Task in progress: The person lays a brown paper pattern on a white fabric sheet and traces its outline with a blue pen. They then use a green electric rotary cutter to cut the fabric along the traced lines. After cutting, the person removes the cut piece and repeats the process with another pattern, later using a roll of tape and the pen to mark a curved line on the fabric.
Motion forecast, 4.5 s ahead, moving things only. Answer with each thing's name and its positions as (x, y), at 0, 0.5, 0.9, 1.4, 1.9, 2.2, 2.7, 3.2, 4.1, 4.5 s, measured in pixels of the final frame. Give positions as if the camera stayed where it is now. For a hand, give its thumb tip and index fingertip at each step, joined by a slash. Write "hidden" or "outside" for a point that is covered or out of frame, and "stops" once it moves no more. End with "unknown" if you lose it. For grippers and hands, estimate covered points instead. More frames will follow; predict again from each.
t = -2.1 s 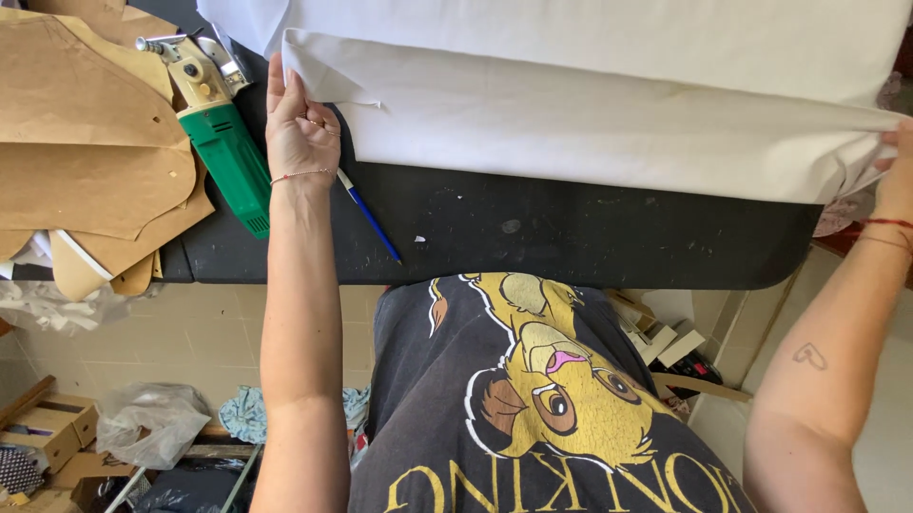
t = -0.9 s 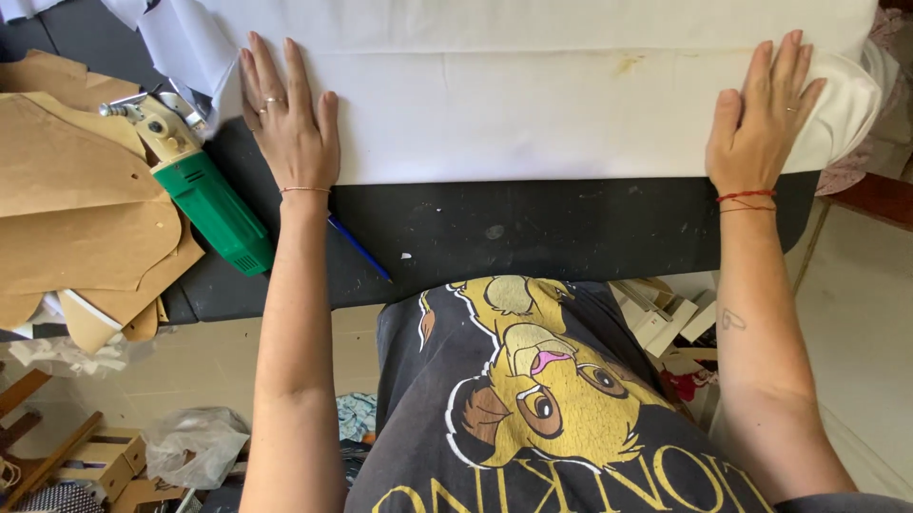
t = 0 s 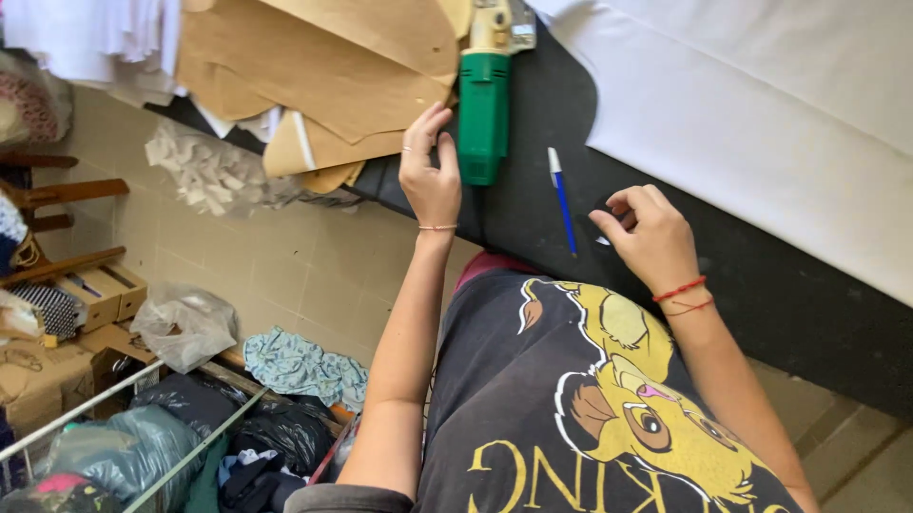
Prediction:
blue pen with white cap: (562, 202) (579, 187) (681, 155) (700, 186) (716, 213) (788, 237) (889, 272) (908, 226) outside outside
brown paper pattern: (328, 71) (328, 63) (326, 38) (734, 213) (517, 129) (759, 173) (780, 186) (814, 76) (784, 173) (775, 163)
left hand: (442, 135)/(445, 111) (311, 99)/(302, 107) (343, 92)/(318, 68) (625, 161)/(641, 147) (591, 126)/(604, 124) (769, 87)/(781, 73) (799, 173)/(837, 147) (825, 127)/(835, 101) (646, 96)/(657, 79) (637, 84)/(648, 67)
right hand: (599, 216)/(615, 202) (582, 220)/(586, 207) (651, 176)/(648, 166) (672, 206)/(690, 160) (672, 222)/(681, 204) (799, 212)/(818, 192) (850, 248)/(862, 265) (901, 221)/(893, 200) (876, 255)/(910, 248) (870, 254)/(903, 245)

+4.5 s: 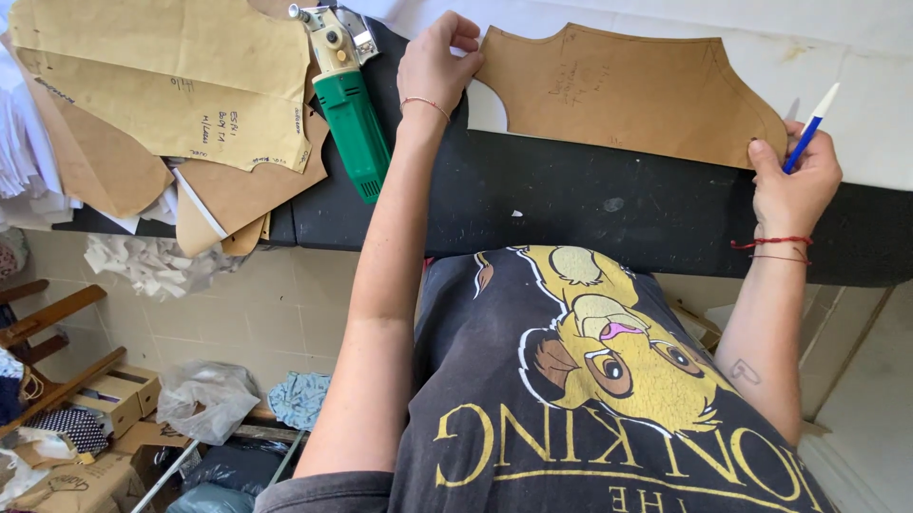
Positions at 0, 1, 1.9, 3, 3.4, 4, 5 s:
blue pen with white cap: (805, 138) (738, 189) (786, 78) (527, 64) (462, 14) outside (638, 17)
brown paper pattern: (628, 93) (626, 85) (606, 89) stops
left hand: (471, 61)/(474, 42) (591, 131)/(592, 69) (681, 149)/(723, 91) (565, 184)/(590, 138) (566, 169)/(585, 133) (534, 130)/(539, 113) (542, 151)/(547, 113)
right hand: (758, 145)/(784, 127) (753, 164)/(747, 164) (767, 60)/(768, 53) (506, 92)/(506, 87) (455, 46)/(453, 41) (476, 7)/(481, 5) (607, 13)/(611, 12)

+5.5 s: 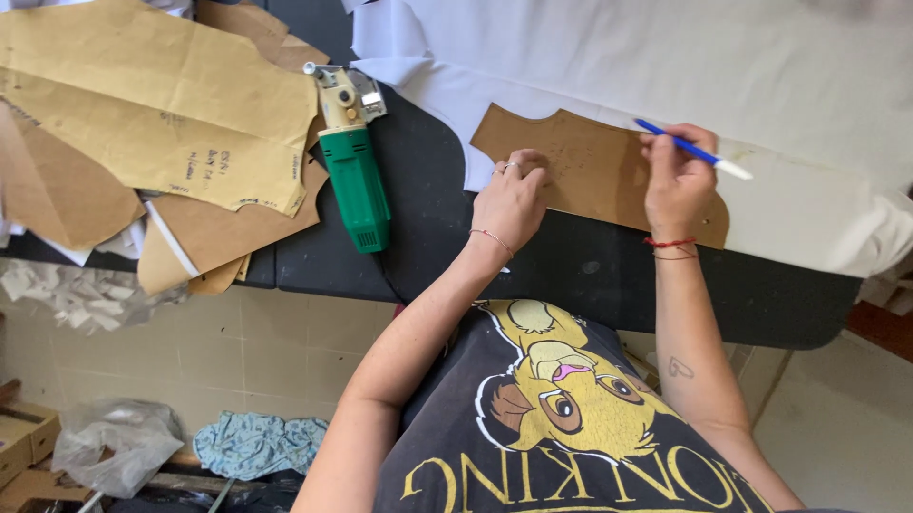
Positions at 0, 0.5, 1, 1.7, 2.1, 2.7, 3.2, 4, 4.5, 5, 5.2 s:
blue pen with white cap: (692, 148) (564, 126) (786, 203) outside outside outside (560, 466) (332, 247) (352, 254) stops
brown paper pattern: (599, 171) (599, 171) (665, 205) (687, 451) outside outside hidden hidden hidden hidden hidden
green electric rotary cutter: (352, 160) (352, 160) (352, 160) (352, 160) (352, 160) (352, 160) (352, 160) (398, 199) (727, 380) (766, 354) (771, 350)
left hand: (540, 197)/(542, 182) (517, 184)/(513, 135) (521, 217)/(536, 213) (633, 428)/(646, 417) outside outside (537, 502)/(529, 503) (336, 281)/(323, 278) (512, 269)/(531, 265) (697, 294)/(738, 271) (702, 292)/(736, 271)
right hand: (662, 130)/(666, 129) (539, 121)/(540, 114) (736, 225)/(776, 194) outside outside outside outside/(545, 471) (415, 265)/(426, 205) (680, 387)/(699, 362) (723, 358)/(746, 342) (721, 348)/(741, 340)

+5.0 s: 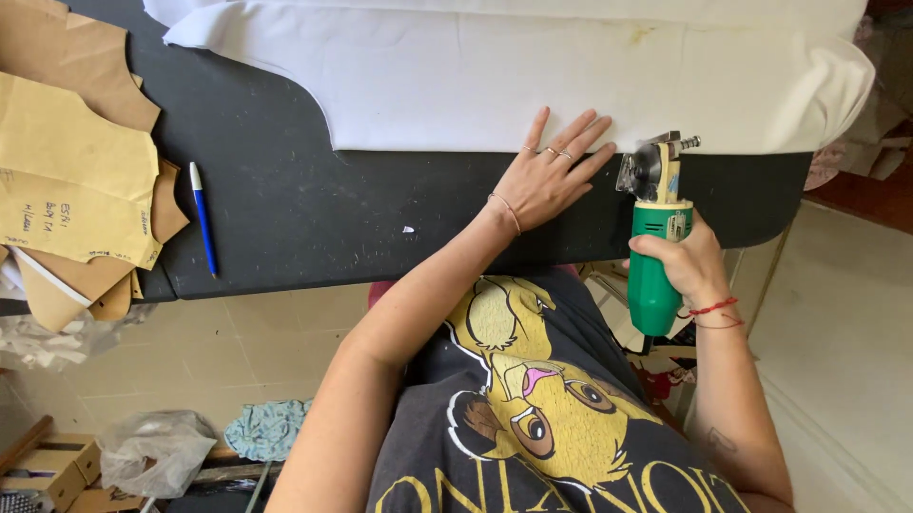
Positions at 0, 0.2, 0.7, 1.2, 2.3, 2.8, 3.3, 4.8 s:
green electric rotary cutter: (658, 235) (663, 229) (676, 205) (697, 152) (682, 28) (649, 10) (558, 10) (447, 16)
left hand: (588, 184)/(616, 147) (592, 182)/(615, 148) (592, 176)/(610, 147) (591, 172)/(602, 150) (415, 154)/(427, 147) (310, 155)/(311, 134) (300, 149)/(304, 140) (289, 154)/(294, 146)
right hand: (612, 250)/(642, 226) (609, 239)/(638, 226) (636, 212)/(654, 207) (668, 175)/(679, 142) (663, 69)/(656, 23) (643, 58)/(629, 9) (539, 61)/(536, 15) (428, 71)/(427, 30)

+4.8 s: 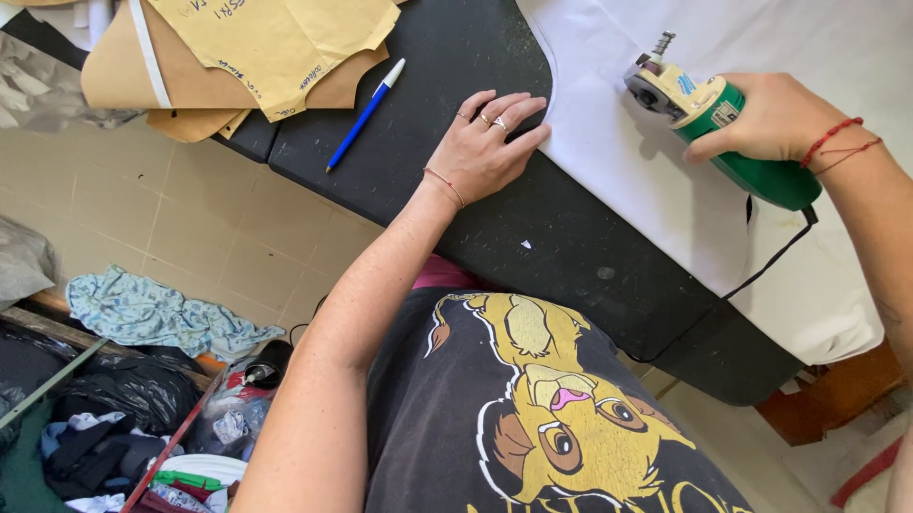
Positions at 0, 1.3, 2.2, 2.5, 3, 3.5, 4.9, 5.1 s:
green electric rotary cutter: (720, 125) (569, 266) (576, 228) (596, 216) (616, 184) (579, 188) (573, 124) (595, 267)
left hand: (527, 134)/(542, 133) (520, 141)/(541, 141) (518, 137)/(531, 145) (516, 139)/(530, 147) (515, 146)/(525, 152) (501, 86)/(503, 88) (493, 79)/(503, 77) (491, 79)/(506, 67)
right hand: (687, 157)/(696, 122) (536, 264)/(565, 252) (540, 215)/(562, 212) (558, 209)/(581, 197) (579, 190)/(604, 166) (536, 178)/(568, 172) (545, 63)/(555, 104) (563, 251)/(604, 246)

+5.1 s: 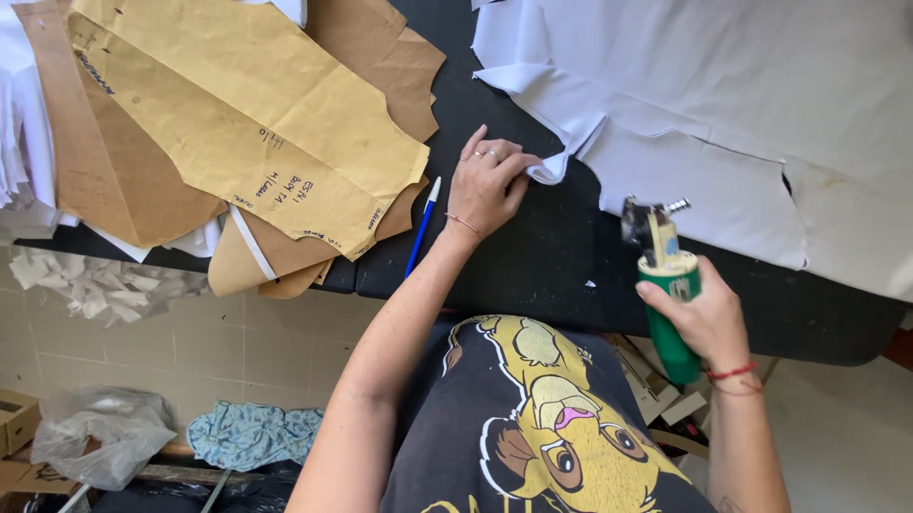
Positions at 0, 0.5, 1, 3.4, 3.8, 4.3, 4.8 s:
white fabric sheet: (728, 78) (728, 78) (728, 78) (718, 235) (739, 255) stops
green electric rotary cutter: (668, 288) (809, 380) (782, 324) hidden (760, 317) stops
cut white fabric piece: (692, 192) (692, 192) (668, 206) (539, 264) (540, 267) (527, 236) outside
left hand: (525, 172)/(536, 162) (628, 200)/(580, 173) (627, 194)/(608, 152) (622, 388)/(648, 386) (614, 400)/(653, 413) (516, 280)/(469, 240) outside
right hand: (636, 288)/(670, 270) (758, 357)/(799, 361) (730, 312)/(789, 308) (757, 369)/(773, 301) (616, 355)/(598, 349) (617, 265)/(609, 249) (660, 295)/(670, 273)

